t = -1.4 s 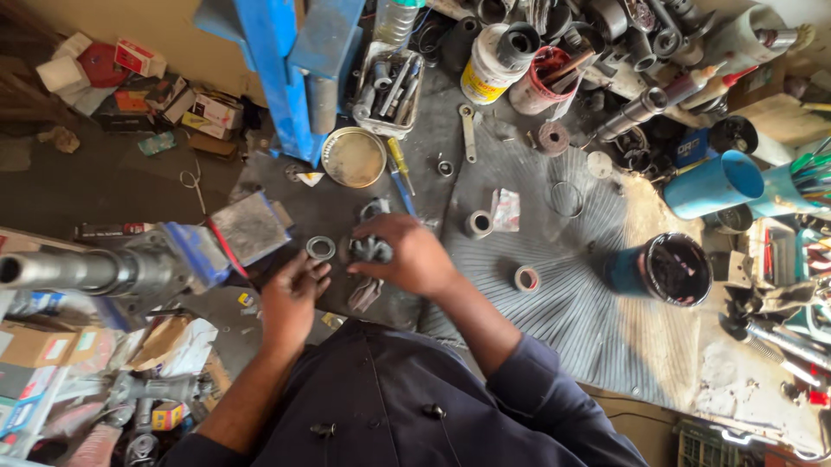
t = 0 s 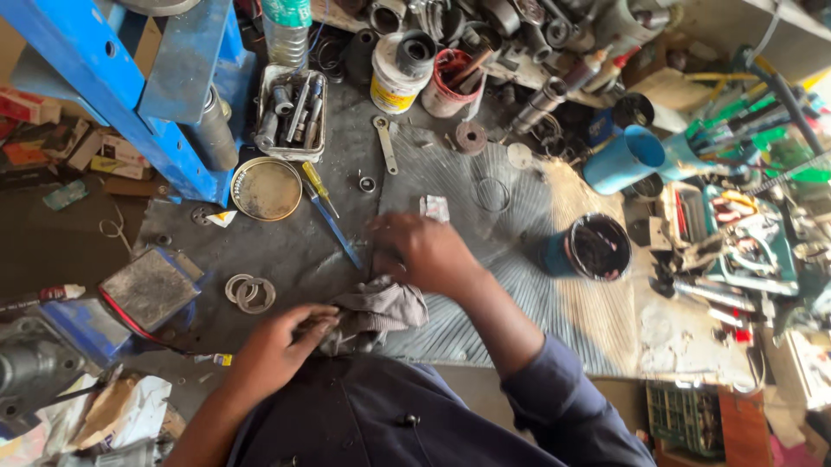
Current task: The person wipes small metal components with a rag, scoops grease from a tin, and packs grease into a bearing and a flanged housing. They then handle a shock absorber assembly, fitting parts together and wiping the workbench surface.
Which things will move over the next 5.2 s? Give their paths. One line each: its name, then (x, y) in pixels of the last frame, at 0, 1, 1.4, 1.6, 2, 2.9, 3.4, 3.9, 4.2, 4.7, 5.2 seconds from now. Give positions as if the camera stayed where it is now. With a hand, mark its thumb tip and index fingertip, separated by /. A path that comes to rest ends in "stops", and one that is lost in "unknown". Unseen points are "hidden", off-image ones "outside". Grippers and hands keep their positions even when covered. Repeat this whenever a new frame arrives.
large black ball bearing: (415, 52) (415, 52) (415, 52) (415, 52) (415, 52) (417, 54) (281, 298) stops
wire coil spring: (330, 52) hidden hidden (289, 243) (298, 243) stops
small dark metal ring: hidden hidden (361, 164) (355, 179) (345, 207) (319, 276) stops
dark tapered cylindrical housing: (362, 54) (362, 54) (362, 54) (362, 54) (362, 54) (362, 54) (362, 54) (362, 54) (351, 57) (330, 61) (210, 246)
dark flanged metal part: (388, 263) (417, 265) (417, 265) (417, 265) (417, 265) (417, 265) (417, 265) (417, 265) (417, 265) (417, 265) hidden
left hand: (328, 327)/(333, 312) (278, 374)/(280, 359) (276, 366)/(279, 353) (286, 335)/(276, 316) (294, 311)/(272, 282) (274, 324)/(264, 301) (271, 325)/(261, 303) (273, 338)/(258, 317) (261, 340)/(254, 323) (237, 354)/(236, 341) (240, 349)/(243, 336)
right hand: (384, 259)/(379, 233) (339, 85)/(331, 60) (357, 187)/(354, 155) (314, 287)/(300, 261) (323, 290)/(299, 269) (408, 84)/(421, 63) (306, 313)/(288, 298) (364, 72)/(360, 52) (354, 46)/(350, 33) (358, 65)/(346, 44) (235, 253)/(200, 222)

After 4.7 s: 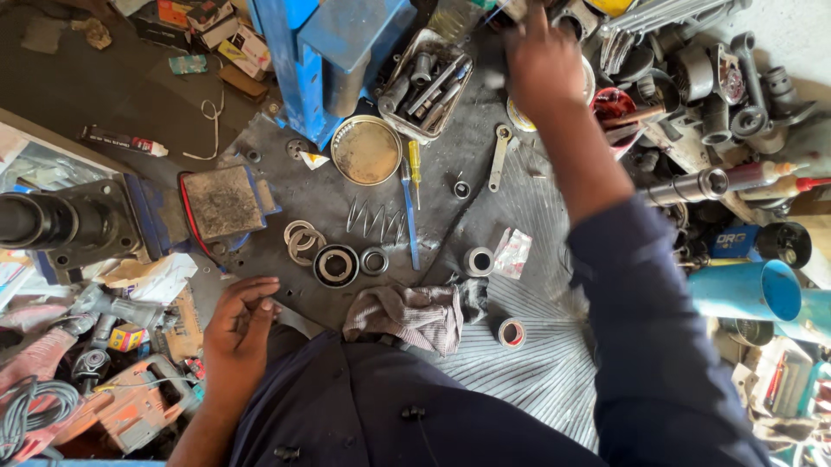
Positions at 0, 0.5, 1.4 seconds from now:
grey striped rag: (405, 317) (405, 317) (387, 352)
dark tapered cylindrical housing: (491, 54) (294, 194) (273, 201)
left hand: (268, 301)/(273, 288) (274, 300)/(282, 288) (244, 362)/(255, 326)
right hand: (515, 69)/(514, 43) (312, 208)/(295, 165) (413, 360)/(424, 353)

